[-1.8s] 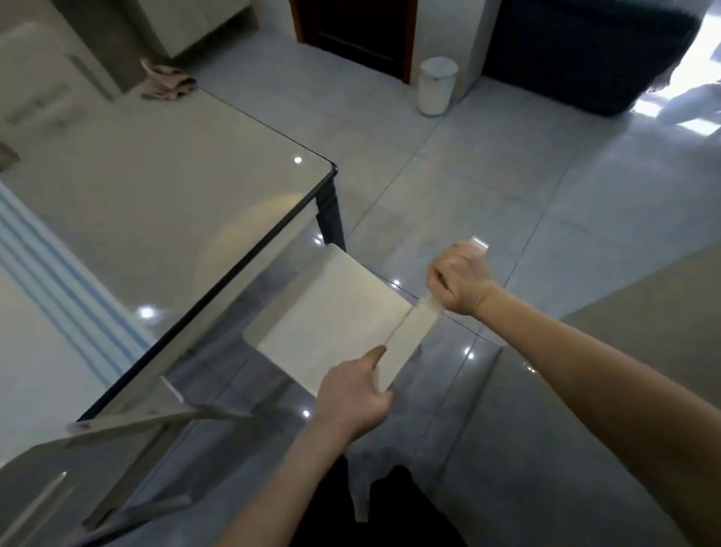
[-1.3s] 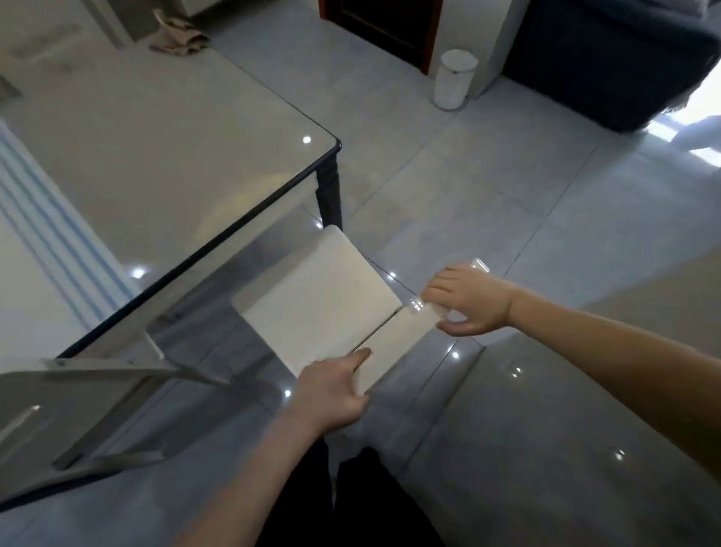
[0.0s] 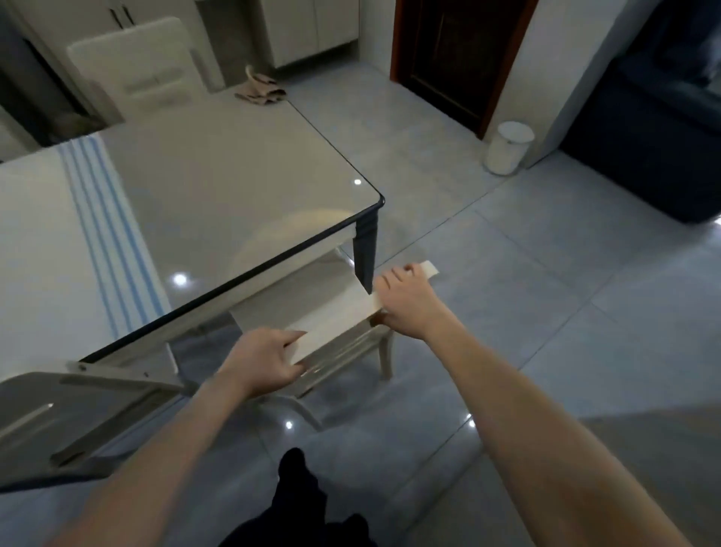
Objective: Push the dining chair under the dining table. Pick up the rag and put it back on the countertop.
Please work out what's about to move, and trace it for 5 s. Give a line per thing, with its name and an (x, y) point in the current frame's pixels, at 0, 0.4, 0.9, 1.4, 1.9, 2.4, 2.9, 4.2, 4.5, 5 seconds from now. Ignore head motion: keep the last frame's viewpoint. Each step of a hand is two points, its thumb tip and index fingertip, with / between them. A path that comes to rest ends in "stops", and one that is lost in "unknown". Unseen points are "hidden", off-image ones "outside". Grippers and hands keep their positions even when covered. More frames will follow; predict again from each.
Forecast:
white dining chair: (332, 329) (295, 323) (303, 314) (307, 303) (321, 272) (304, 269) (296, 260) (295, 267) stops
left hand: (305, 364)/(311, 335) (259, 332)/(244, 322) (240, 309)/(237, 331) (234, 303)/(236, 332) (262, 264)/(262, 293) (239, 254)/(238, 277) (225, 240)/(226, 264) (397, 263)/(408, 266) (422, 214)/(432, 217) (479, 101)/(484, 106)
right hand: (372, 318)/(380, 287) (327, 312)/(337, 285) (354, 262)/(363, 278) (349, 247)/(362, 268) (358, 209)/(368, 223) (338, 203)/(350, 218) (326, 195)/(337, 211) (539, 297)/(525, 302) (544, 221)/(529, 224) (570, 142)/(556, 144)

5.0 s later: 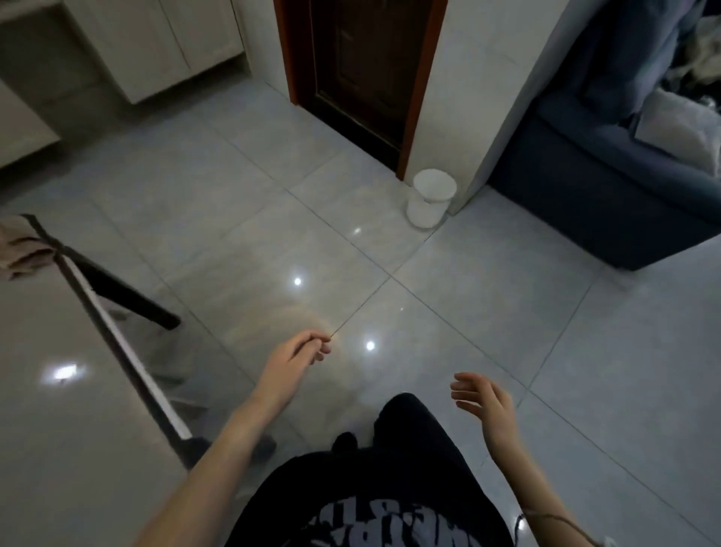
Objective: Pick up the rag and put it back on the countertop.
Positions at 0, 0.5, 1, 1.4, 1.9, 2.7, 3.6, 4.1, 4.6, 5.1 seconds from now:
brown rag: (22, 248) (22, 248) (22, 248) (22, 248) (22, 248) (16, 260) outside (61, 66) outside outside
left hand: (319, 343)/(331, 344) (282, 290)/(296, 286) (207, 257)/(217, 251) (147, 194)/(155, 193) (100, 178)/(105, 174) (30, 284)/(27, 306) outside outside outside outside
right hand: (473, 381)/(454, 383) (404, 225)/(395, 233) (296, 173)/(292, 181) (244, 130)/(238, 137) (119, 106)/(118, 111) (3, 243)/outside outside (33, 39)/(40, 47) outside outside

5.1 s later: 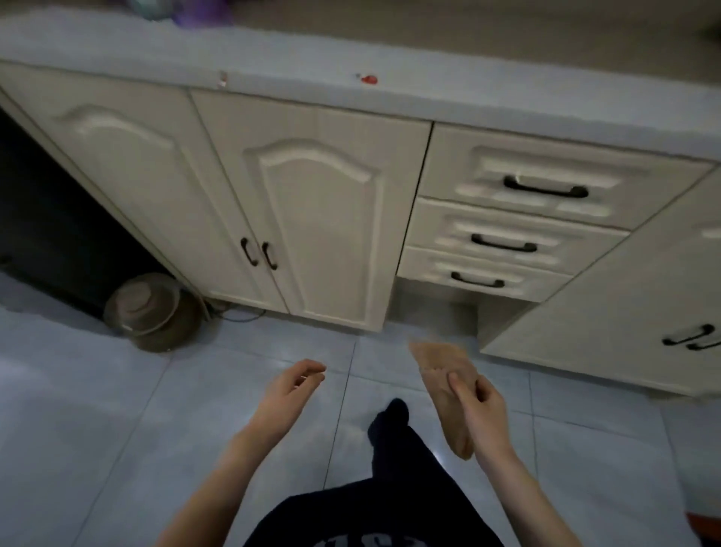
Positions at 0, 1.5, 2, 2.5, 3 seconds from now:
brown rag: (446, 389) (497, 72) (491, 48) (481, 73) (481, 42)
left hand: (324, 376)/(329, 373) (482, 19)/(475, 39) outside/(477, 5) (467, 1)/outside (479, 28)/(458, 62)
right hand: (452, 375)/(453, 387) (516, 48)/(520, 32) (528, 6)/outside (525, 19)/outside (491, 32)/(500, 15)

